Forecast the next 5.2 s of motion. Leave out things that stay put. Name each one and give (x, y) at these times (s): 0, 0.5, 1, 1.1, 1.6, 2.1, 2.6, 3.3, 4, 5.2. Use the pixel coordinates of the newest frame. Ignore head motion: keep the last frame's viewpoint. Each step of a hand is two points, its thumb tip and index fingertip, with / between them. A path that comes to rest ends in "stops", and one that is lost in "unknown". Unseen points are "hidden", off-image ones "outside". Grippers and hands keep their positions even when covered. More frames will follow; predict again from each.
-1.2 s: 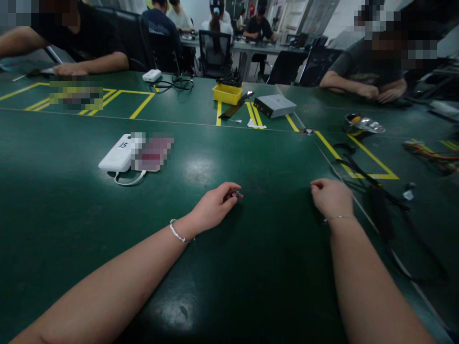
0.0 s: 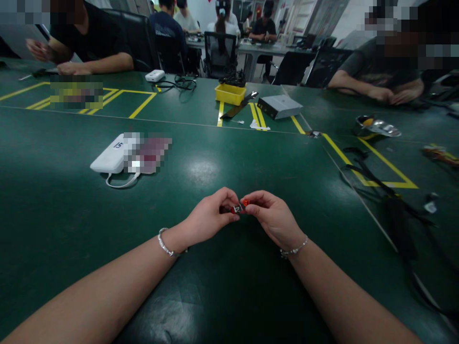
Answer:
small red and silver USB connector: (237, 208) (238, 204) (239, 203) (239, 205) (241, 206) (237, 202) (238, 203) (341, 191) (355, 201) (340, 193)
small orange-red cap: (245, 203) (247, 200) (254, 201) (255, 202) (248, 203) (241, 199) (243, 201) hidden hidden hidden
left hand: (238, 218)/(238, 207) (238, 209)/(239, 205) (236, 205)/(245, 200) (236, 206)/(245, 200) (240, 210)/(240, 204) (234, 204)/(233, 200) (235, 205)/(233, 200) (224, 200)/(229, 189) (231, 205)/(236, 195) (231, 207)/(238, 200)
right hand: (246, 209)/(246, 201) (247, 205)/(249, 199) (253, 205)/(256, 199) (252, 205)/(254, 198) (245, 208)/(249, 202) (244, 207)/(239, 194) (247, 206)/(241, 193) (343, 189)/(340, 188) (265, 196)/(262, 179) (338, 192)/(337, 189)

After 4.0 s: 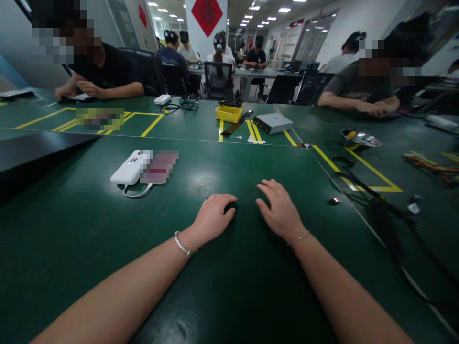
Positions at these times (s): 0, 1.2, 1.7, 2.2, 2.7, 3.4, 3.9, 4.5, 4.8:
small red and silver USB connector: (336, 201) (329, 196) (260, 199) (241, 206) (239, 203) stops
small orange-red cap: hidden hidden (336, 203) (336, 203) (304, 203) (249, 204) (254, 205) stops
right hand: (263, 200)/(260, 186) (328, 196)/(328, 194) (264, 201)/(262, 196) (246, 214)/(241, 203) (323, 198)/(334, 194) (248, 209)/(246, 203) (254, 202)/(251, 203) (256, 204)/(255, 200) (253, 208)/(254, 203)

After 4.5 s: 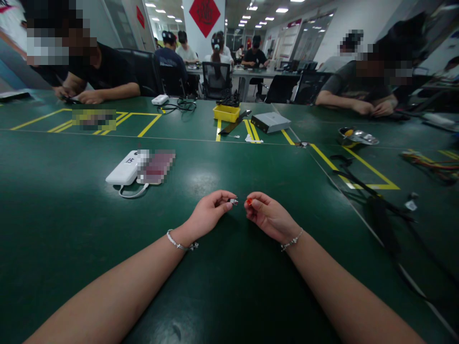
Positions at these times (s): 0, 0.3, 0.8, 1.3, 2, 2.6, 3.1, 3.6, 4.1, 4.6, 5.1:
small red and silver USB connector: (233, 201) (233, 203) (233, 200) (236, 203) (234, 200) (235, 206) (330, 196) (334, 197) (340, 199) (337, 195) (334, 193)
small orange-red cap: (249, 202) (247, 204) (247, 202) (244, 204) (239, 200) (239, 203) hidden hidden hidden hidden hidden
left hand: (233, 205)/(236, 199) (234, 208)/(232, 202) (232, 201)/(233, 199) (235, 209)/(233, 201) (231, 204)/(233, 199) (237, 212)/(236, 204) (230, 203)/(226, 187) (225, 207)/(229, 192) (232, 213)/(236, 192) (231, 215)/(237, 197) (231, 214)/(237, 201)
right hand: (252, 202)/(251, 199) (249, 206)/(250, 201) (250, 203)/(248, 201) (245, 206)/(246, 202) (244, 203)/(239, 196) (240, 206)/(239, 201) (334, 193)/(331, 192) (334, 190)/(333, 185) (244, 215)/(237, 199) (331, 204)/(328, 194) (332, 197)/(330, 193)

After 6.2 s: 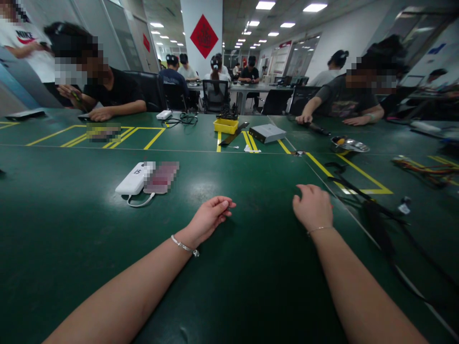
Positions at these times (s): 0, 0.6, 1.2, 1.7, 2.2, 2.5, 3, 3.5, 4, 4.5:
small red and silver USB connector: (230, 204) (229, 207) (236, 208) (236, 210) (237, 211) (236, 208) (236, 212) (235, 207) (236, 210) (231, 206)
small orange-red cap: hidden (284, 199) (244, 208) (242, 209) (245, 210) (243, 208) (242, 209) (242, 210) (240, 207) (235, 203)
left hand: (230, 204)/(231, 203) (233, 211)/(232, 201) (236, 213)/(237, 207) (238, 217)/(235, 211) (240, 218)/(232, 209) (238, 213)/(238, 207) (239, 217)/(234, 210) (237, 212)/(236, 208) (237, 214)/(237, 211) (232, 210)/(232, 208)
right hand: (295, 197)/(295, 187) (286, 197)/(287, 194) (244, 215)/(245, 203) (243, 214)/(243, 205) (243, 216)/(248, 208) (244, 215)/(244, 211) (244, 211)/(242, 206) (244, 213)/(243, 208) (242, 211)/(241, 206) (238, 214)/(236, 199)

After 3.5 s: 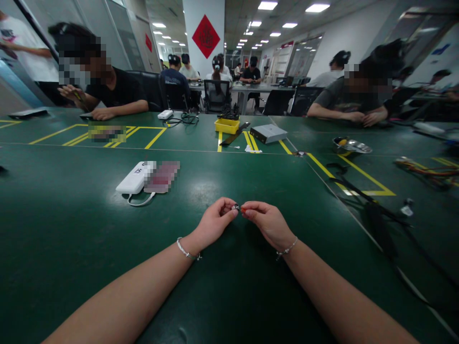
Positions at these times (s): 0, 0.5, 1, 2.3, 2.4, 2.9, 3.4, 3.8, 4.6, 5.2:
small red and silver USB connector: (235, 207) (236, 210) (231, 206) hidden hidden (333, 208) hidden hidden (231, 207) (232, 204)
small orange-red cap: (243, 210) (241, 207) (236, 203) hidden hidden hidden hidden hidden (335, 211) (301, 204)
left hand: (237, 212)/(236, 208) (238, 214)/(237, 211) (233, 210)/(233, 208) (230, 215)/(235, 210) (231, 215)/(235, 209) (236, 218)/(239, 207) (235, 217)/(239, 211) (236, 219)/(239, 212) (229, 205)/(233, 205) (233, 208)/(233, 203)
right hand: (245, 213)/(244, 208) (242, 211)/(242, 206) (239, 215)/(236, 199) unknown

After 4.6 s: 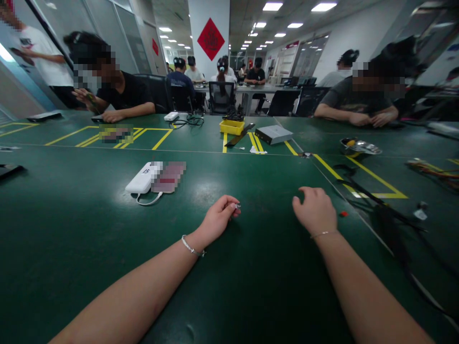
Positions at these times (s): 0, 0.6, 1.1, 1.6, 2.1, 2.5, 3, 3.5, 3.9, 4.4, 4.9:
small red and silver USB connector: (237, 207) (237, 204) (239, 206) (238, 205) (241, 207) (241, 209) (244, 209) (244, 210) (238, 206) (241, 211) (258, 208)
small orange-red cap: (343, 213) (308, 205) (275, 198) (254, 208) (251, 210) (253, 210) (252, 208) (250, 207) (245, 204) (244, 208) (263, 207)
left hand: (235, 205)/(239, 205) (239, 208)/(239, 203) (241, 210)/(240, 205) (236, 201)/(240, 215) (240, 208)/(241, 205) (243, 215)/(239, 207) (244, 214)/(241, 207) (247, 216)/(244, 211) (240, 210)/(238, 208) (241, 214)/(240, 210) (240, 220)/(243, 206)
right hand: (295, 198)/(300, 191) (331, 209)/(328, 209) (277, 202)/(275, 199) (256, 208)/(254, 207) (251, 212)/(251, 209) (254, 211)/(254, 208) (252, 214)/(253, 204) (250, 212)/(251, 207) (248, 216)/(244, 203) (248, 216)/(243, 206) (267, 211)/(258, 205)

